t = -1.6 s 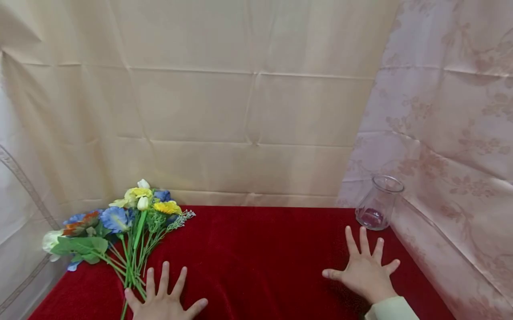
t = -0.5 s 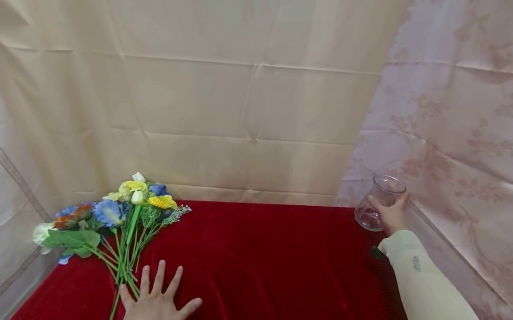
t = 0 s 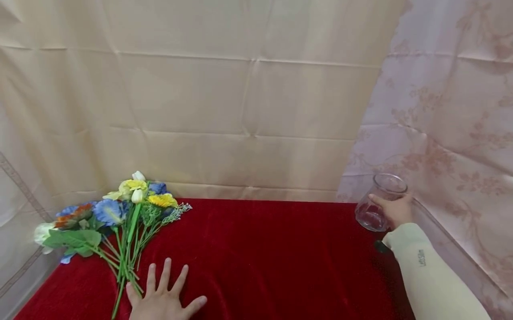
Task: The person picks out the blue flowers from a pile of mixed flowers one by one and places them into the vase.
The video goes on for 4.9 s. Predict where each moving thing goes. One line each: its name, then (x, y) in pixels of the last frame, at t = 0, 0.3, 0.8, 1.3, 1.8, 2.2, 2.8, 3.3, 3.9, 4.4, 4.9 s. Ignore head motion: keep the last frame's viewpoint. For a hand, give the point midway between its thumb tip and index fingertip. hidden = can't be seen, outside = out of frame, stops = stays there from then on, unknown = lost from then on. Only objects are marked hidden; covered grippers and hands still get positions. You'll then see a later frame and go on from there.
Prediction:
clear glass vase: (382, 202) (381, 204) (358, 204) (327, 211) (302, 242) (299, 254) stops
pale yellow tulip: (131, 230) (131, 230) (131, 230) (131, 230) (131, 230) (131, 230) (131, 230) (131, 230) (131, 230) (131, 229) (133, 215)
left hand: (198, 285) (197, 287) (196, 288) (195, 286) (194, 286) (195, 287) (178, 259) (132, 235) (128, 249) (128, 250) (135, 222)
right hand: (388, 191) (382, 191) (360, 193) (328, 199) (302, 230) (297, 244) (297, 247) stops

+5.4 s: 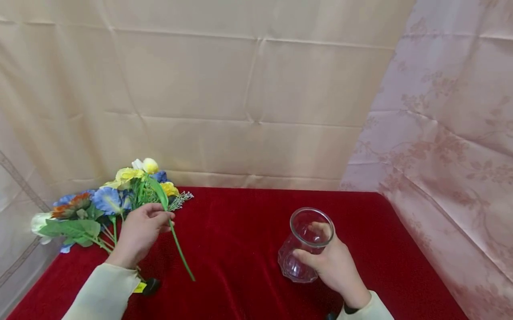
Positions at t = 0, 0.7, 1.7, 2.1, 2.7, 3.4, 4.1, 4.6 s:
pale yellow tulip: (169, 216) (240, 247) (268, 258) stops
small yellow sunflower: (163, 198) (163, 198) (163, 198) (163, 198) (161, 200) (164, 186) (225, 217) (256, 238)
left hand: (171, 211) (241, 245) (266, 252) (188, 215) (144, 242) (165, 221) (226, 253) (255, 279)

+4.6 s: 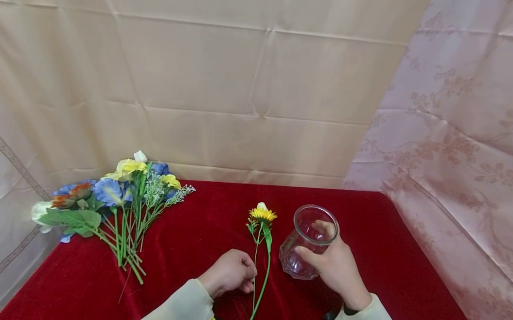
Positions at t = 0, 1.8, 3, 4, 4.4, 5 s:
yellow carnation: (137, 172) (137, 172) (147, 168) (255, 207) (260, 206) (262, 206)
left hand: (256, 275) (153, 226) (153, 213) (250, 259) (252, 269) (261, 271)

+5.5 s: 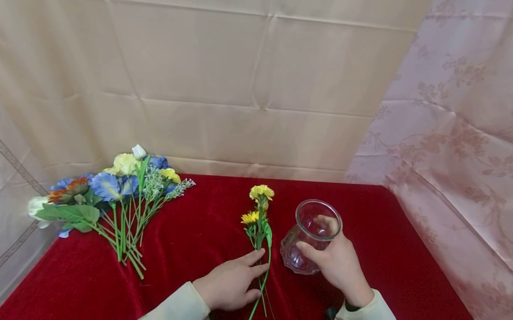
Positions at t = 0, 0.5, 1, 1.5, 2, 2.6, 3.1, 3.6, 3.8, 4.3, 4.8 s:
white baby's breath sprig: (159, 196) (159, 196) (159, 196) (159, 196) (159, 196) (158, 195) (156, 169) (200, 202) (232, 217) (258, 233) (257, 234)
left hand: (266, 281) (265, 283) (266, 283) (207, 220) unknown

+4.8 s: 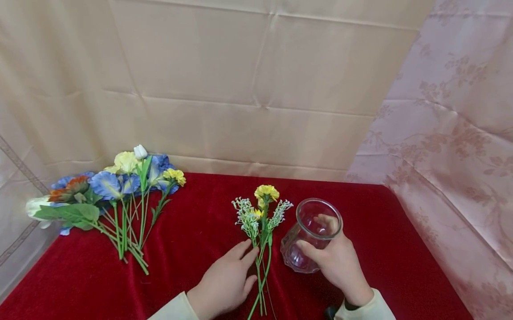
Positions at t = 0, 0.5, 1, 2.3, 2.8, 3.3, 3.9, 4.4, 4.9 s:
yellow carnation: (170, 187) (170, 187) (170, 187) (170, 187) (170, 187) (197, 199) (188, 179) (234, 191) (252, 208)
left hand: (259, 265) (274, 286) (271, 283) (230, 232) (168, 209) (159, 237) (183, 227) (235, 245) (253, 270)

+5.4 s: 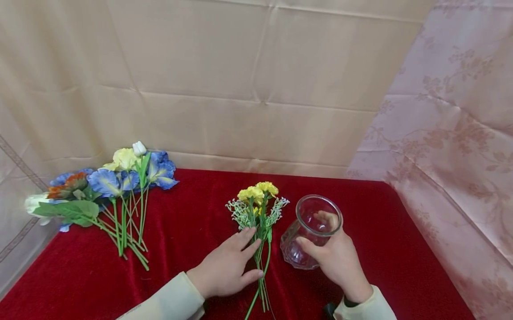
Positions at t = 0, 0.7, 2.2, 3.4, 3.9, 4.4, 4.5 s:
pale yellow iris: (125, 160) (125, 160) (125, 160) (130, 140) (168, 166) (250, 198) (260, 204)
left hand: (262, 255) (263, 259) (132, 181) (150, 190) (207, 223) (257, 274) (262, 282)

